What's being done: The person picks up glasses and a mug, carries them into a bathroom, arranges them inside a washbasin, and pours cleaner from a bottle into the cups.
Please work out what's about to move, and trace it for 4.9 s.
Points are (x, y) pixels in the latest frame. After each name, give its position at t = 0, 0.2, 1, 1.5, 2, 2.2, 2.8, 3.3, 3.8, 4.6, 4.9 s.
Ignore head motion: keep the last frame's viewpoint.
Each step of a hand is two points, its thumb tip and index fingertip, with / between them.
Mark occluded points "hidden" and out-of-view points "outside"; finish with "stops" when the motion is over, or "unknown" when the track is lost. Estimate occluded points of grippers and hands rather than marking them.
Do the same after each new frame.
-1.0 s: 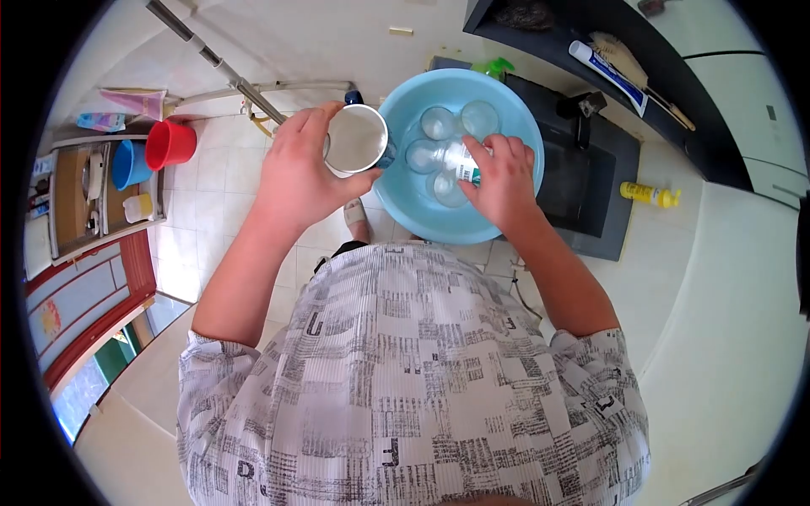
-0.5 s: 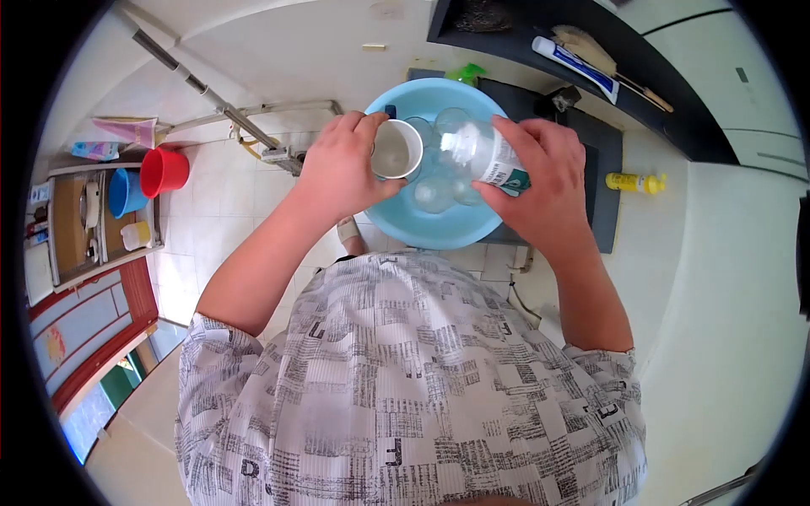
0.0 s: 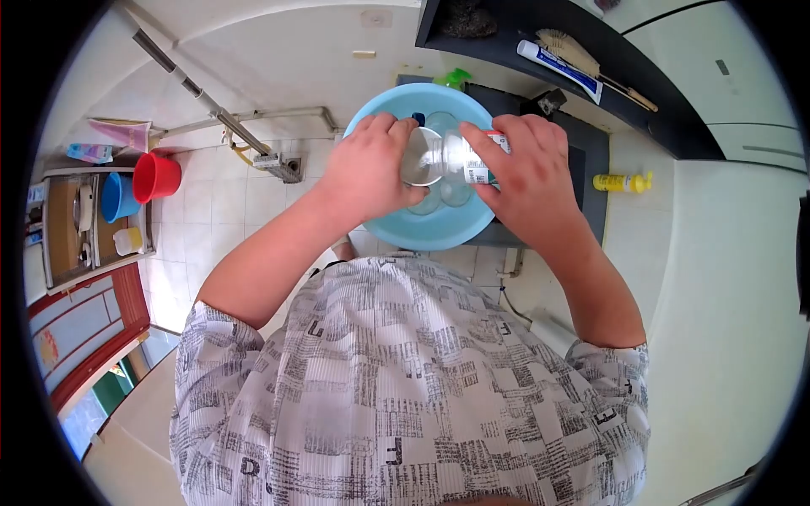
dark blue mug with white interior: (421, 156) (423, 157) (346, 156) (322, 187) (325, 186) (322, 189) (327, 180) (332, 180) (356, 187) (438, 184) (454, 197)
clear cleaner bottle with teal label: (471, 157) (471, 157) (529, 197) (501, 211) (505, 171) (500, 144) (464, 135) (455, 144) (464, 193) (473, 186) (508, 197)
left hand: (415, 188)/(413, 124) (416, 190)/(413, 126) (338, 186)/(325, 121) (317, 223)/(300, 155) (321, 221)/(301, 152) (320, 224)/(298, 155) (329, 220)/(305, 150) (341, 211)/(317, 148) (358, 215)/(342, 152) (432, 211)/(433, 146) (447, 210)/(446, 150)
right hand: (485, 188)/(469, 132) (486, 188)/(470, 133) (518, 217)/(544, 180) (500, 232)/(507, 190) (506, 195)/(516, 152) (502, 166)/(502, 124) (474, 163)/(465, 120) (463, 166)/(454, 123) (471, 218)/(462, 175) (490, 202)/(479, 167) (494, 203)/(492, 179)

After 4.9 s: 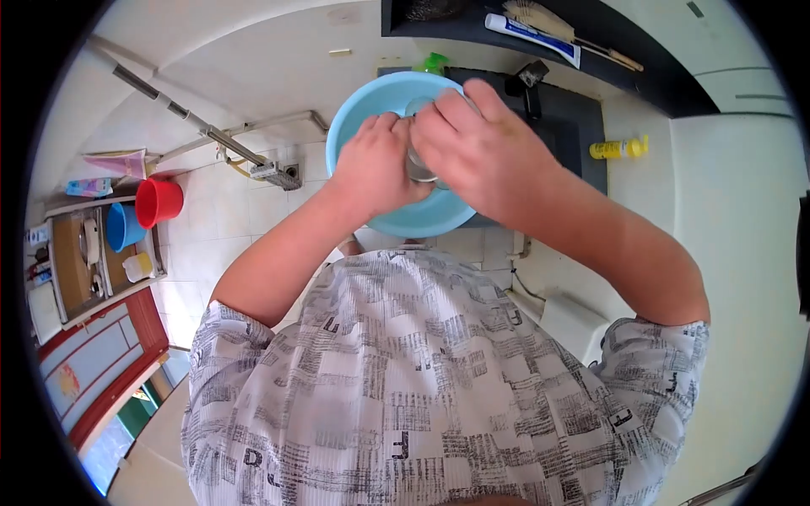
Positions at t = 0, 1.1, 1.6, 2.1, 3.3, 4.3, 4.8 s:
dark blue mug with white interior: (420, 164) (387, 150) (388, 151) (411, 143) hidden hidden hidden
clear cleaner bottle with teal label: (468, 154) (551, 177) (532, 182) (480, 183) (460, 173) (122, 287) (102, 280)
left hand: (418, 179)/(409, 124) (381, 177)/(375, 122) (390, 192)/(369, 120) (455, 131)/(469, 130) (425, 192)/(435, 134) (119, 302)/(114, 287) (106, 294)/(107, 292)
right hand: (451, 159)/(445, 136) (537, 197)/(565, 165) (519, 203)/(544, 168) (466, 212)/(497, 159) (455, 203)/(468, 143) (132, 296)/(119, 276) (102, 286)/(101, 278)

